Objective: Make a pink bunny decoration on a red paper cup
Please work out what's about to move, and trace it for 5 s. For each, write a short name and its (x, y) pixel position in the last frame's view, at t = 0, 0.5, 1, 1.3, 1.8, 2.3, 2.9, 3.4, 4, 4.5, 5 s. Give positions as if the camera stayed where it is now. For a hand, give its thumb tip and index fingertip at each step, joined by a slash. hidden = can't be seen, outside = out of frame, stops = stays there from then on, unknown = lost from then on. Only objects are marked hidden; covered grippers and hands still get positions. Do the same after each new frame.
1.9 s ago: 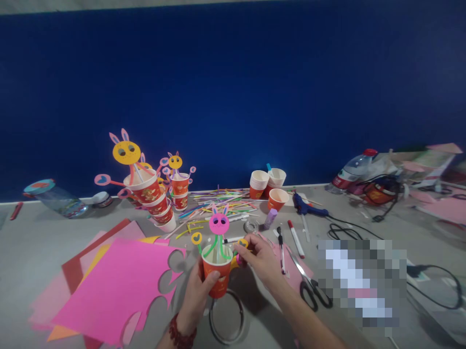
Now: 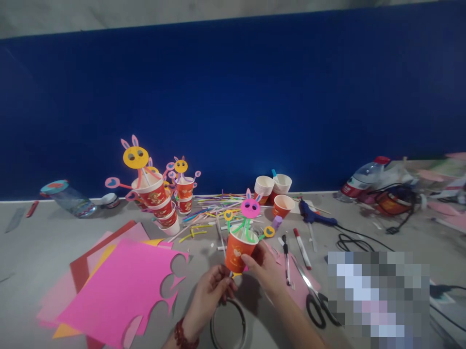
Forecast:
red paper cup with pink bunny: (240, 251) (238, 252) (233, 248) (234, 244) (238, 208) (201, 162) (187, 169) (187, 171) (190, 172) (204, 178) (220, 176)
stack of red cups with small yellow bunny: (184, 196) (184, 196) (184, 196) (184, 196) (184, 196) (184, 196) (184, 196) (184, 193) (186, 191) (195, 192) (205, 196)
left hand: (233, 275)/(231, 279) (232, 274)/(231, 277) (232, 276)/(233, 270) (224, 288)/(222, 261) (207, 224)/(205, 210) (203, 221)/(196, 206) (201, 218)/(191, 203) (202, 208)/(190, 192) (196, 193)/(177, 183) (202, 194)/(180, 183) (213, 199)/(191, 184)
right hand: (242, 253)/(243, 243) (236, 255)/(241, 244) (231, 251)/(237, 240) (232, 247)/(239, 237) (234, 212)/(242, 205) (196, 166)/(206, 161) (186, 174)/(194, 168) (185, 175)/(193, 169) (188, 177)/(196, 170) (201, 181)/(209, 177) (217, 181)/(225, 179)

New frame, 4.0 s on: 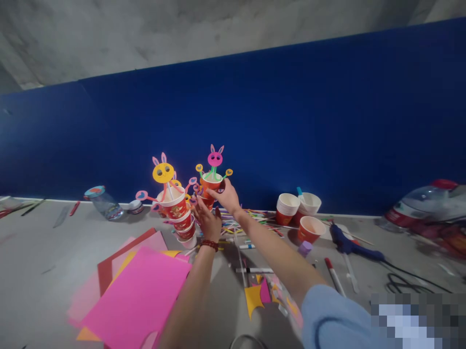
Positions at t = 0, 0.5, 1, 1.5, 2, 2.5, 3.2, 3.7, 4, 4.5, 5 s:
red paper cup with pink bunny: (211, 186) (225, 192) (241, 192) (254, 199) (248, 201) (243, 200) (233, 195) (233, 193) (235, 194) (235, 194) (242, 193)
stack of red cups with small yellow bunny: (206, 205) (216, 206) (225, 211) (238, 223) (235, 224) (234, 224) (229, 220) (231, 221) (233, 221) (234, 222) (239, 222)
left hand: (216, 207)/(199, 196) (222, 209)/(201, 196) (232, 215)/(212, 198) (244, 225)/(226, 204) (245, 229)/(223, 207) (243, 227)/(222, 207) (239, 223)/(213, 204) (240, 223)/(219, 204) (241, 224)/(221, 205) (242, 224)/(219, 206) (244, 225)/(229, 210)
right hand: (209, 191)/(217, 184) (222, 195)/(229, 192) (238, 198)/(246, 196) (250, 208)/(260, 203) (248, 211)/(255, 204) (239, 210)/(250, 204) (241, 219)/(249, 206) (231, 242)/(233, 232) (233, 241)/(235, 229) (233, 240)/(236, 230) (237, 242)/(241, 231)

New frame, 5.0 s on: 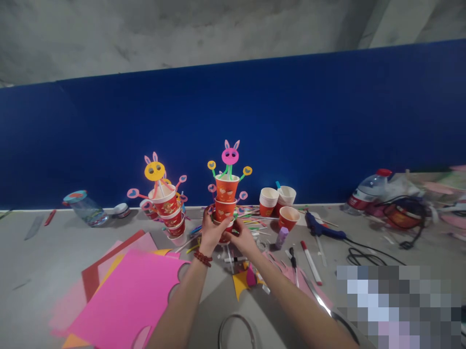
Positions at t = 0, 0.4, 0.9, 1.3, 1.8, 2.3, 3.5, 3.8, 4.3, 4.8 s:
red paper cup with pink bunny: (226, 188) (236, 188) (255, 199) (252, 201) (248, 201) (248, 199) (236, 178) (208, 174) (189, 185) (189, 187)
stack of red cups with small yellow bunny: (224, 213) (227, 216) (237, 221) (236, 224) (236, 223) (238, 223) (229, 202) (203, 197) (191, 205) (191, 207)
left hand: (229, 216)/(216, 204) (233, 219)/(228, 212) (243, 227)/(234, 213) (244, 230)/(234, 213) (245, 230)/(236, 214) (245, 230)/(236, 214) (218, 218)/(205, 207) (226, 272)/(227, 257) (231, 282)/(236, 273) (232, 283)/(238, 276)
right hand: (224, 233)/(227, 223) (227, 236)/(229, 224) (259, 203)/(262, 194) (260, 199)/(251, 189) (255, 199)/(243, 189) (250, 198)/(239, 184) (223, 217)/(230, 211) (201, 210)/(207, 203) (190, 217)/(194, 209) (190, 220)/(192, 210)

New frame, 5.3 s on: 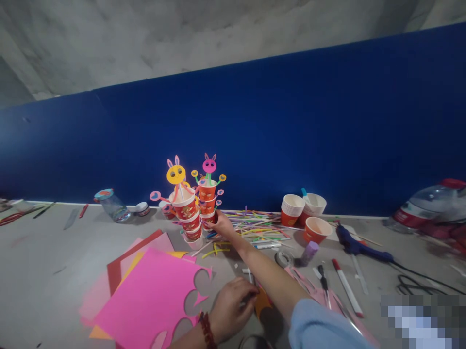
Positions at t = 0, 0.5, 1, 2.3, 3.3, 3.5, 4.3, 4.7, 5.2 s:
bright pink sheet with circular cutouts: (151, 296) (151, 296) (151, 296) (151, 296) (150, 304) (150, 304) (156, 315) (158, 327) (155, 324)
yellow sheet with circular cutouts: (134, 263) (134, 263) (134, 263) (134, 263) (134, 263) (134, 263) (119, 286) (118, 348) (119, 331)
left hand: (252, 298)/(259, 297) (254, 300)/(261, 299) (255, 303)/(262, 303) (235, 298)/(236, 302) (182, 277)/(182, 253) (182, 277)/(183, 253) (183, 270)/(181, 264) (185, 269)/(179, 272) (179, 266)/(174, 267)
right hand: (207, 224)/(209, 215) (211, 219)/(212, 215) (242, 265)/(238, 261) (276, 337)/(270, 339) (273, 333)/(271, 336) (273, 332)/(271, 337) (272, 332)/(270, 336) (272, 331)/(271, 336) (274, 331)/(268, 332)

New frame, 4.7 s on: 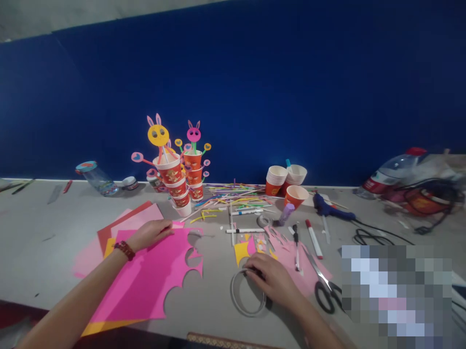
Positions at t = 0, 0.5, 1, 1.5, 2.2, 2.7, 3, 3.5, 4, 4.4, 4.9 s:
large thin tape ring: (248, 292) (248, 290) (248, 281) (246, 275) (246, 251) (243, 253) (234, 235) (233, 231) (231, 225) stops
bright pink sheet with circular cutouts: (149, 273) (147, 272) (148, 271) (148, 264) (175, 292) (172, 291) (170, 289) (181, 298) (211, 291) (216, 296) (214, 289)
yellow sheet with circular cutouts: (113, 291) (113, 278) (103, 291) (105, 285) (127, 265) (131, 265) stops
yellow and pink paper scraps: (245, 250) (245, 250) (245, 250) (245, 250) (240, 231) (238, 231) (231, 216) (230, 214) (229, 210) stops
left hand: (174, 230)/(168, 233) (169, 228)/(163, 229) (167, 226)/(165, 222) (158, 220)/(163, 217) (202, 243)/(203, 247) (197, 241)/(198, 248) (196, 239)/(196, 246) (209, 244)/(208, 252) (232, 236)/(231, 241) (235, 240)/(231, 242) (233, 242)/(230, 240)
right hand: (248, 270)/(247, 274) (249, 270)/(245, 271) (252, 264)/(249, 266) (252, 258)/(250, 261) (251, 238)/(250, 241) (246, 240)/(245, 241) (239, 226)/(237, 225) (237, 221)/(237, 220) (267, 230)/(268, 238) (271, 231)/(269, 229) (267, 224)/(262, 221)

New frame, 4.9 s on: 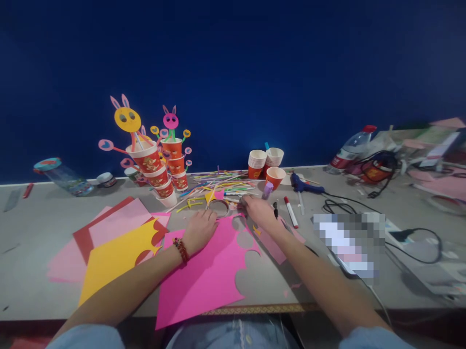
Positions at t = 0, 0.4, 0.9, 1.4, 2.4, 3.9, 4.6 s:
small clear tape roll: (242, 207) (237, 222) (229, 253) (235, 251) (237, 250) (237, 249) (234, 254)
slim black-capped pen: (276, 210) (276, 210) (276, 210) (276, 210) (276, 210) (277, 217) (266, 262)
left hand: (219, 224)/(217, 222) (224, 277)/(228, 244) (231, 267)/(233, 242) (233, 260)/(236, 244) (233, 260)/(236, 242) (231, 267)/(242, 258) (237, 245)/(240, 248)
right hand: (250, 204)/(245, 202) (242, 226)/(235, 217) (240, 265)/(232, 256) (253, 260)/(246, 250) (258, 259)/(250, 243) (276, 224)/(275, 221) (271, 255)/(257, 265)

